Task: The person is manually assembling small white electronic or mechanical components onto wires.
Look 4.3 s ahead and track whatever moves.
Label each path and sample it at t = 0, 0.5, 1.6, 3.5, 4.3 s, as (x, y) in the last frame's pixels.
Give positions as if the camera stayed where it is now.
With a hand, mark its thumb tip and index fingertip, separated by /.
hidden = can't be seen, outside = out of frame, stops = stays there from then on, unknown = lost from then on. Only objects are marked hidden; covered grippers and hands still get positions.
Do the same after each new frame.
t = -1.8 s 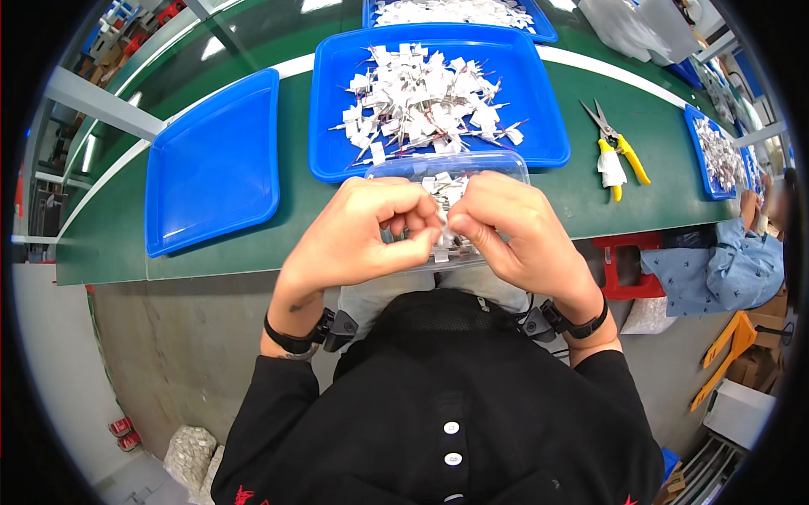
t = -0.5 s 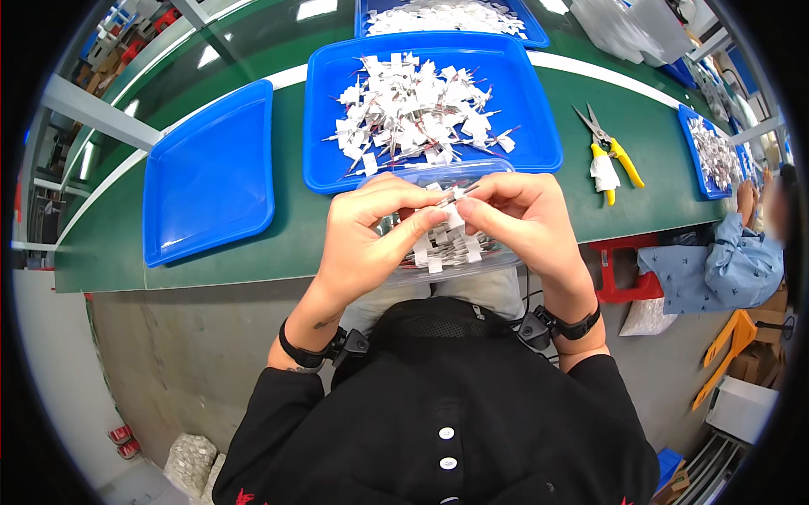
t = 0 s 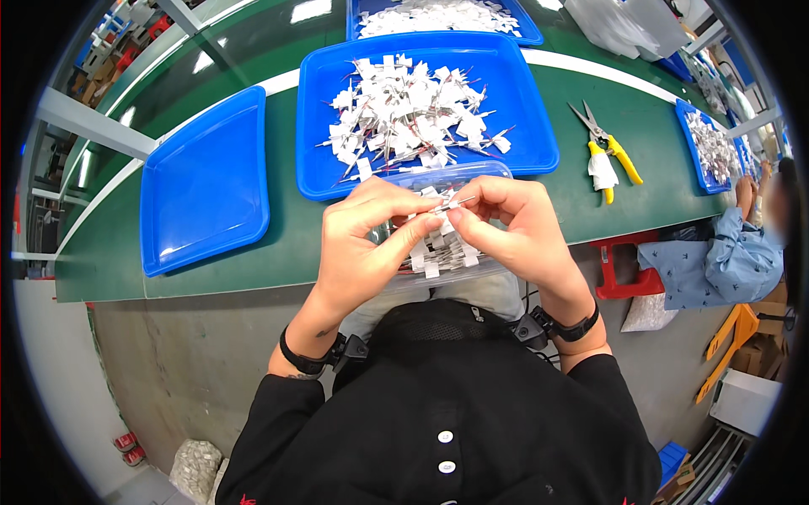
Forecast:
wire with white tab: (446, 210) (433, 215) (439, 223) (441, 218) (441, 225)
left hand: (438, 219)/(433, 201) (427, 219)/(427, 213) (429, 228)/(424, 226) (428, 229)/(426, 220) (426, 229)/(424, 228)

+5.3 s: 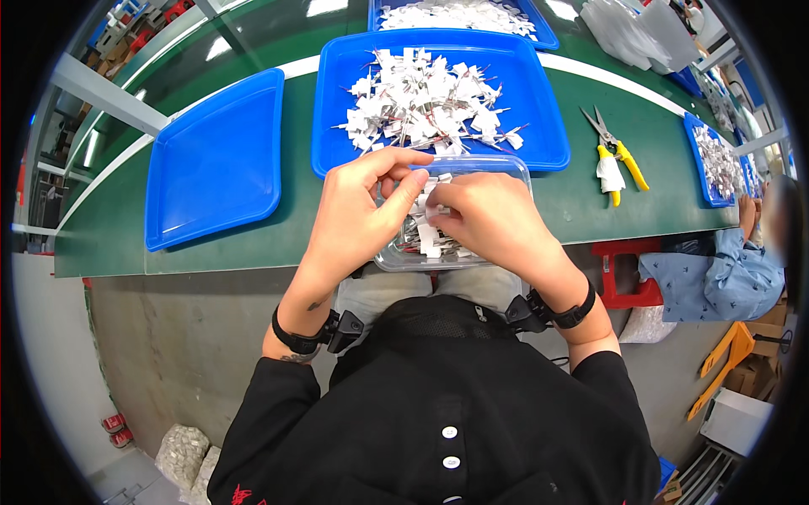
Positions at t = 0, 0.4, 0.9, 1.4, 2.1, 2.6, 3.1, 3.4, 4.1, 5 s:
wire with white tab: (432, 212) (445, 201) (451, 203) (451, 210) (445, 206) (450, 208) (448, 214) (452, 226) (452, 248) hidden
left hand: (419, 175)/(425, 164) (428, 206)/(429, 198) (432, 207)/(432, 193) (440, 213)/(438, 200) (430, 211)/(433, 208) (439, 215)/(437, 215) (435, 216)/(436, 212) (436, 222)/(434, 219) (434, 252)/(435, 243) (425, 181)/(431, 166)
right hand: (442, 220)/(448, 204) (459, 220)/(454, 207) (465, 204)/(457, 198) (458, 214)/(454, 211) (450, 209)/(455, 204) (456, 210)/(461, 205) (454, 214)/(461, 210) (455, 224)/(465, 217) (459, 250)/(455, 235) (472, 199)/(477, 197)

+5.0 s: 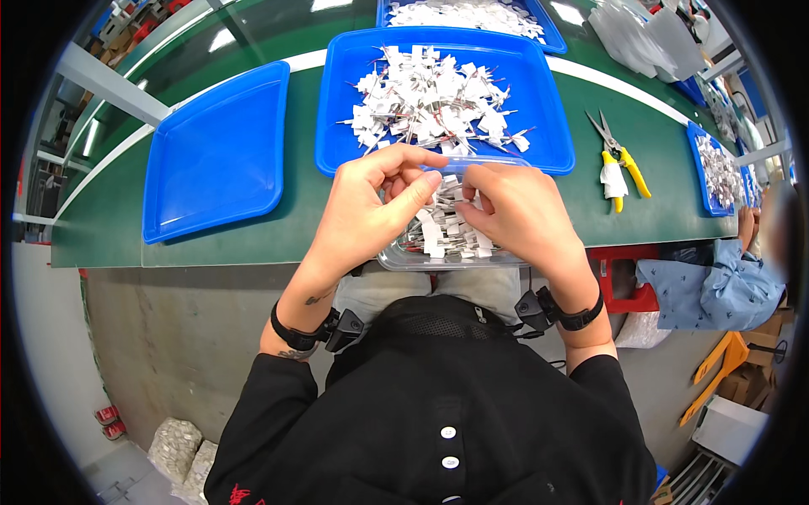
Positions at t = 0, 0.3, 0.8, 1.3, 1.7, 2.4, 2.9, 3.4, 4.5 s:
wire with white tab: hidden (460, 188) (463, 193) (461, 186) (463, 192) (462, 189) (455, 192) (461, 199) (469, 206)
left hand: (432, 180)/(438, 165) (437, 184)/(441, 162) (452, 205)/(447, 197) (443, 193)/(440, 183) (446, 195)/(441, 186) (443, 194)/(435, 185) (445, 205)/(447, 194) (448, 203)/(443, 198) (452, 212)/(449, 207)
right hand: (477, 200)/(482, 199) (474, 192)/(475, 181) (549, 166)/(501, 186) (475, 190)/(470, 176) (472, 196)/(472, 193) (467, 192)/(473, 194) (461, 203)/(472, 197) (466, 204)/(472, 203) (476, 207)/(474, 204)

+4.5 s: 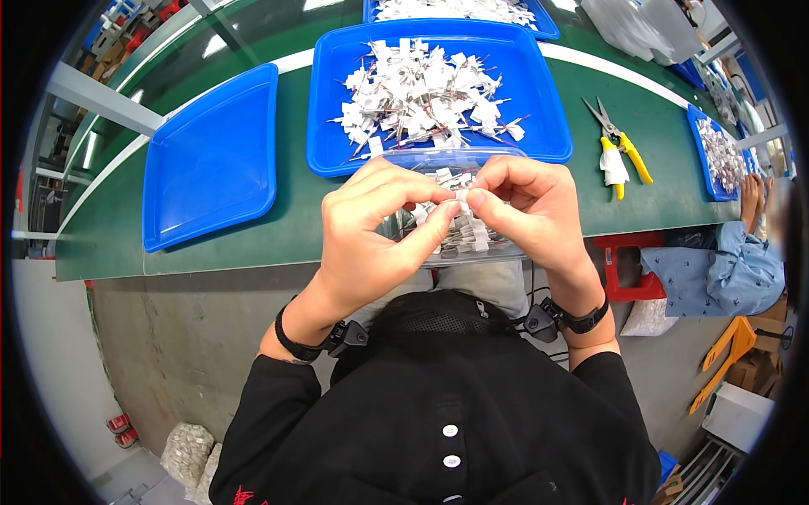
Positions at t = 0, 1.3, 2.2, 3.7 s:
wire with white tab: (461, 199) (460, 197) (448, 172) hidden
left hand: (444, 206)/(440, 201) (441, 208)/(443, 196) (429, 176)/(424, 177) (425, 171)/(436, 160)
right hand: (469, 200)/(467, 197) (467, 198)/(468, 198) (462, 191)/(456, 175) (481, 186)/(482, 188)

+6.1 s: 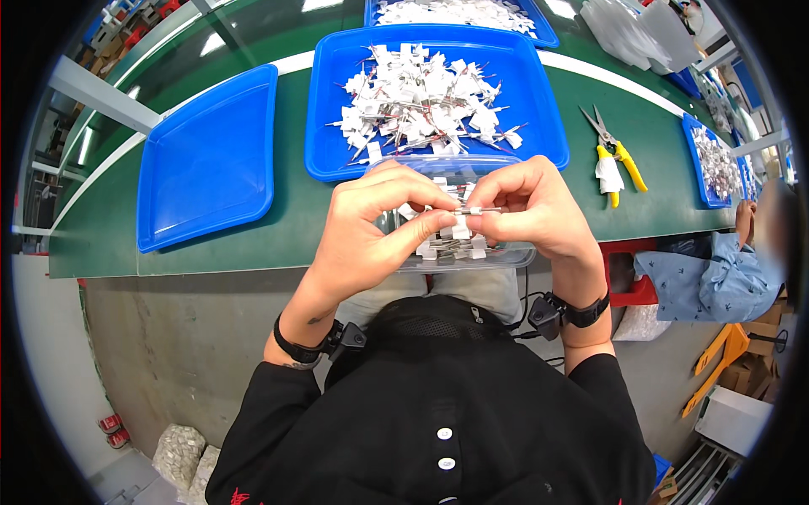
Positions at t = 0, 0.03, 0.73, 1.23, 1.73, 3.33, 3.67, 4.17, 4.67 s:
wire with white tab: (463, 218) (463, 219) (449, 200) (450, 201) (449, 206) (458, 238) (426, 122) hidden hidden
left hand: (443, 219)/(445, 207) (444, 220)/(447, 208) (440, 207)/(436, 202) (441, 208)/(437, 200) (436, 208)/(430, 203) (448, 242)/(445, 241) (409, 131)/(414, 126) (429, 157)/(435, 137) (450, 213)/(441, 202)
right hand: (467, 223)/(465, 219) (467, 225)/(465, 221) (452, 203)/(458, 202) (456, 202)/(455, 204) (452, 207)/(456, 204) (462, 230)/(460, 218) (470, 209)/(479, 199) (459, 204)/(467, 196) (476, 186)/(472, 183)

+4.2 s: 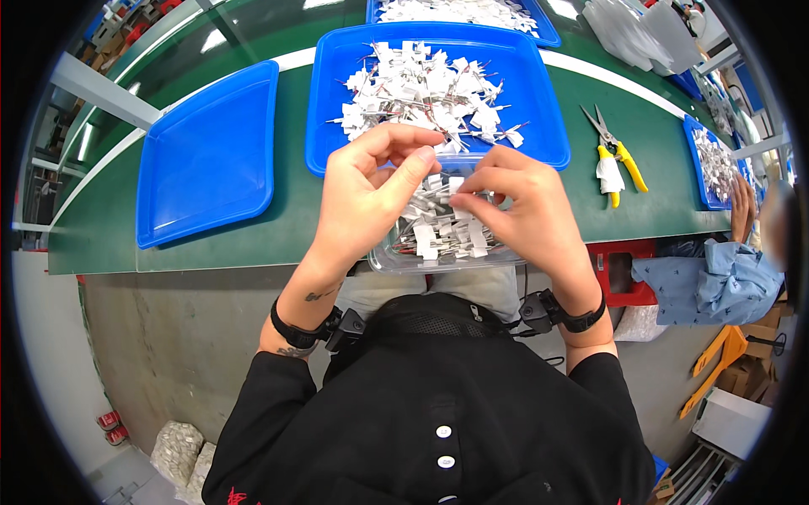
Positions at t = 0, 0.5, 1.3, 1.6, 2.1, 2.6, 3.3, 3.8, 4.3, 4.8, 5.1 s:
wire with white tab: (456, 189) (465, 187) (465, 201) (460, 192) (461, 192) (461, 195) (455, 205) stops
left hand: (431, 155)/(436, 135) (451, 211)/(442, 200) (449, 206)/(448, 194) (445, 200)/(445, 189) (449, 209)/(449, 194) (448, 208)/(447, 198) (445, 218)/(446, 211) (445, 216)/(441, 213) (445, 215)/(438, 212) (439, 216)/(435, 215) (442, 209)/(440, 204)
right hand: (460, 202)/(468, 194) (478, 184)/(474, 182) (472, 200)/(468, 203) (462, 196)/(463, 196) (465, 197)/(466, 195) (465, 201)/(466, 196) (462, 208)/(465, 203) (465, 213)/(470, 205) (460, 217)/(463, 204) (459, 210)/(464, 202) (458, 205)/(466, 198)

